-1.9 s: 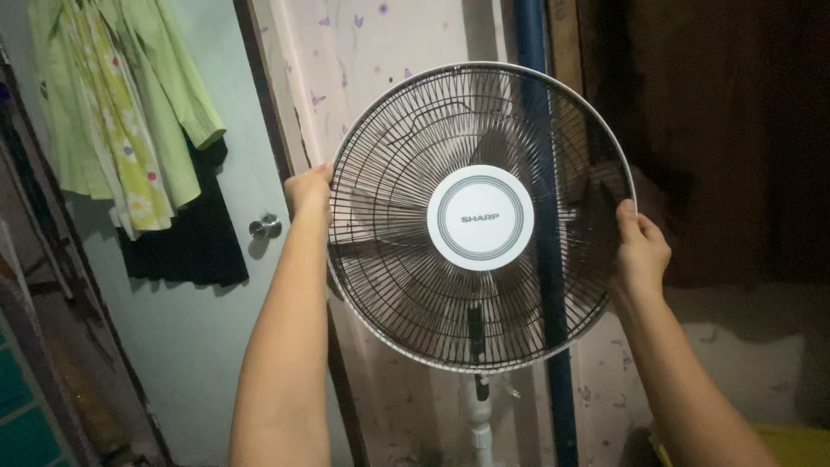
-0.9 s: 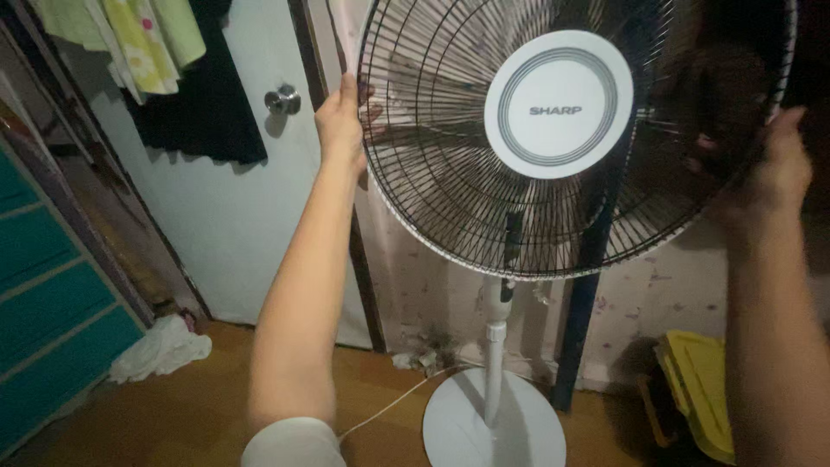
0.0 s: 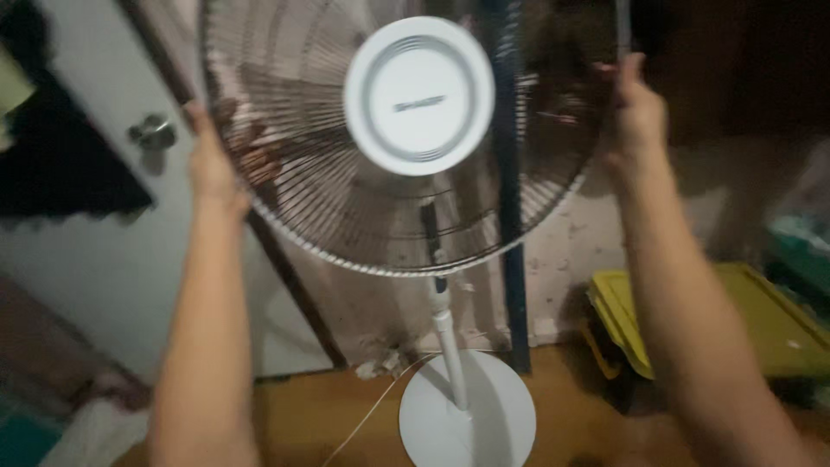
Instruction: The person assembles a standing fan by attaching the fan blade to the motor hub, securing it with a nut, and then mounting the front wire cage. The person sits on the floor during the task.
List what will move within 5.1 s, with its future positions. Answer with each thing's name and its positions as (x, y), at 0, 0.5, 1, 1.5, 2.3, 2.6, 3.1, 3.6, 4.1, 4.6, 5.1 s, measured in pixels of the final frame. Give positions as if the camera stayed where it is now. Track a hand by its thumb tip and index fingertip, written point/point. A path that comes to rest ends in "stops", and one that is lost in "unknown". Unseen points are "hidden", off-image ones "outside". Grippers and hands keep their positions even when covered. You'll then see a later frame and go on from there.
round wire fan cage with white SHARP badge: (418, 100) (412, 102) (411, 107) (413, 100) (411, 97) (415, 105) (427, 98) (433, 108) (429, 117) (426, 105) (428, 106)
left hand: (192, 109)/(235, 103) (176, 111)/(235, 106) (182, 110)/(232, 116) (177, 105)/(229, 109) (209, 165)/(263, 154) (222, 191)/(253, 168) (235, 186)/(253, 184) (298, 245)/(318, 214) (308, 245)/(316, 231) (302, 249)/(314, 236) (311, 249)/(323, 234)
right hand: (641, 56)/(597, 70) (635, 53)/(591, 76) outside outside (647, 60)/(581, 76) (635, 109)/(578, 110) (637, 124)/(582, 120) (583, 192)/(551, 171) (588, 199)/(556, 183) stops

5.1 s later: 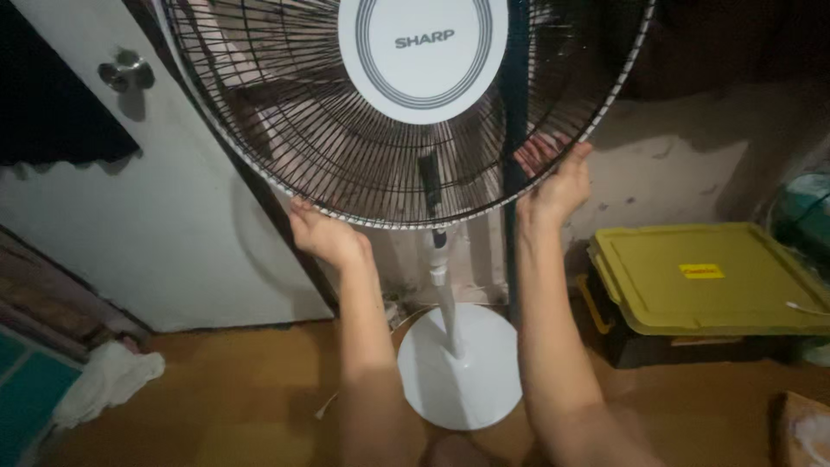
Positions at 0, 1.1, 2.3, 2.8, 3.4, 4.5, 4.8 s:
round wire fan cage with white SHARP badge: (423, 38) (425, 52) (430, 65) (443, 67) (441, 70) (450, 68) (452, 67)
left hand: (294, 200)/(308, 185) (293, 191)/(311, 176) (265, 186)/(290, 167) (296, 190)/(297, 144) (312, 181)/(296, 144) (296, 184)/(297, 175) (298, 184)/(299, 175)
right hand: (593, 146)/(566, 137) (590, 162)/(577, 134) (383, 246)/(385, 235) (355, 218)/(354, 190) (356, 216)/(361, 186) (355, 221)/(367, 186) (356, 221)/(365, 209)

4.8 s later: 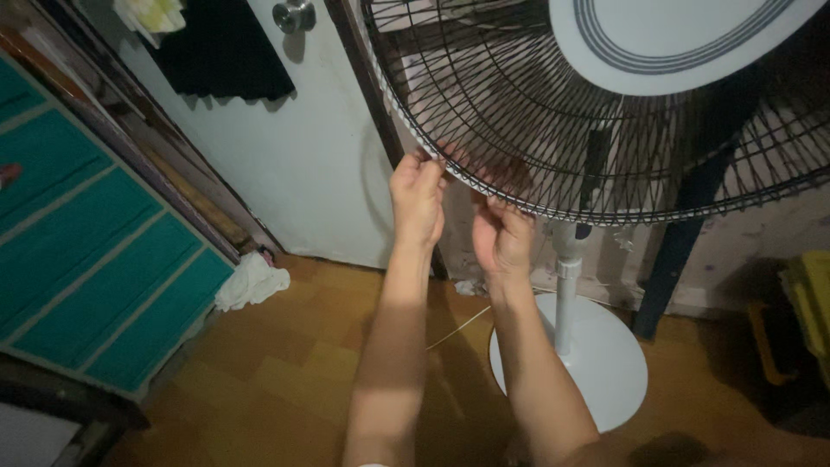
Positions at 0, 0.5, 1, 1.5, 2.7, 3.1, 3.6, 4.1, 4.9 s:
round wire fan cage with white SHARP badge: (674, 13) outside (673, 11) outside outside outside outside outside (694, 26)
left hand: (440, 154)/(442, 144) (433, 157)/(434, 145) (436, 156)/(434, 149) (436, 159)/(438, 150) (451, 162)/(448, 126) (444, 160)/(441, 123) (443, 160)/(439, 134) (442, 162)/(434, 133) (432, 175)/(426, 144)
right hand: (494, 202)/(508, 190) (492, 203)/(507, 195) (471, 195)/(485, 181) (475, 194)/(497, 178) (471, 184)/(490, 155) (470, 191)/(490, 169) (467, 193)/(497, 161) (467, 199)/(507, 160) (465, 210)/(501, 170)

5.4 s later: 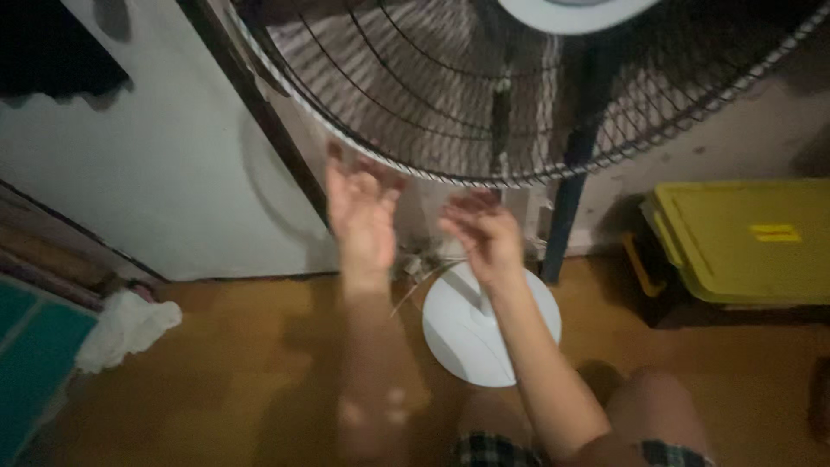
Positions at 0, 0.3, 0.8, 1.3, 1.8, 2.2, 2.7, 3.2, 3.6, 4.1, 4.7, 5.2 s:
round wire fan cage with white SHARP badge: (564, 13) (514, 30) (531, 22) (509, 48) (509, 55) (505, 52) (511, 48) (513, 59) stops
left hand: (375, 181)/(337, 138) (501, 201)/(467, 156) (516, 185)/(496, 161) (460, 187)/(458, 152) (464, 171)/(455, 123) (461, 169)/(443, 122) (466, 168)/(442, 117) (462, 159)/(454, 122) (463, 159)/(460, 121) (467, 161)/(462, 124) (503, 178)/(499, 168) (502, 172)/(507, 170)
right hand: (471, 214)/(472, 192) (591, 204)/(592, 170) (641, 155)/(630, 103) (607, 170)/(609, 142) (548, 193)/(542, 174) (546, 190)/(541, 167) (540, 189)/(537, 167) (535, 186)/(534, 163) (517, 182)/(519, 166) (524, 175)/(522, 164) (568, 165)/(567, 142) (570, 164)/(568, 154)

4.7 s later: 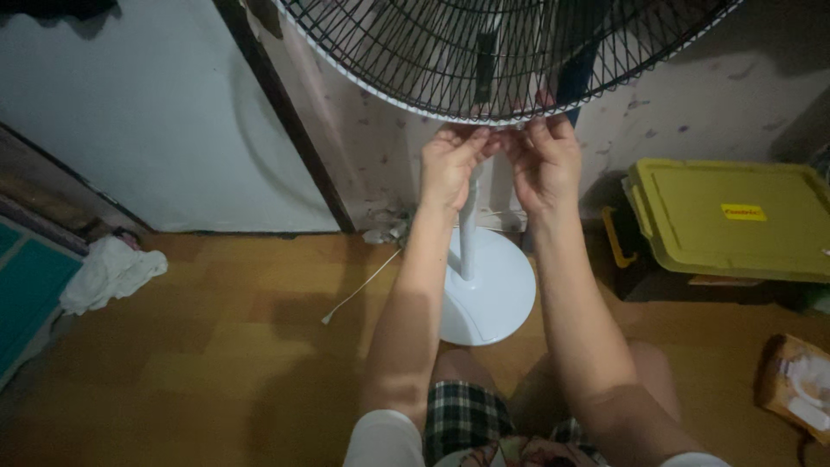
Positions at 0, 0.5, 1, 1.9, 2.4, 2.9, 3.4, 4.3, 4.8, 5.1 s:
round wire fan cage with white SHARP badge: (497, 16) (500, 15) (502, 12) outside outside outside outside outside outside outside
left hand: (483, 133)/(480, 124) (483, 129)/(488, 128) (484, 136)/(487, 131) (416, 109)/(450, 99) (394, 105)/(464, 105) (422, 103)/(455, 102) (413, 91)/(441, 89) (411, 98)/(460, 91) (448, 116)/(424, 102) (405, 102)/(338, 114)
right hand: (539, 118)/(541, 97) (542, 119)/(542, 110) (542, 119)/(544, 104) (640, 100)/(609, 42) (625, 76)/(626, 28) (630, 76)/(632, 34) (623, 81)/(609, 36) (628, 87)/(589, 52) (606, 100)/(646, 68) (647, 66)/(718, 38)

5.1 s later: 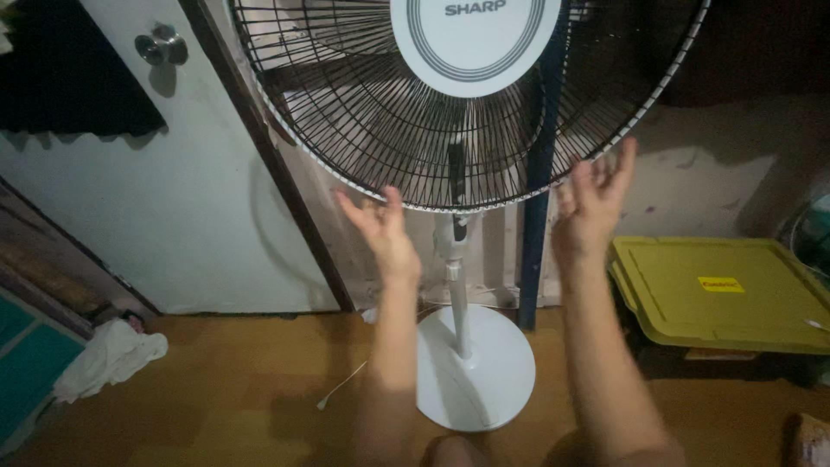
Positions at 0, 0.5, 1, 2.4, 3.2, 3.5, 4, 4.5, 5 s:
round wire fan cage with white SHARP badge: (475, 13) (470, 14) outside (481, 12) (530, 22) stops
left hand: (392, 191)/(338, 199) (317, 134)/(306, 120) (314, 147)/(293, 129) (316, 146)/(301, 127) (362, 339)/(335, 321) (356, 320)/(339, 284) (438, 312)/(357, 270) (459, 312)/(406, 263) (471, 316)/(410, 263)
right hand: (580, 165)/(637, 142) (651, 73)/(676, 43) (659, 76)/(693, 49) (634, 72)/(648, 51) (769, 252)/(734, 218) (751, 259)/(697, 214) (577, 271)/(621, 213) (565, 276)/(608, 217) (580, 285)/(636, 223)

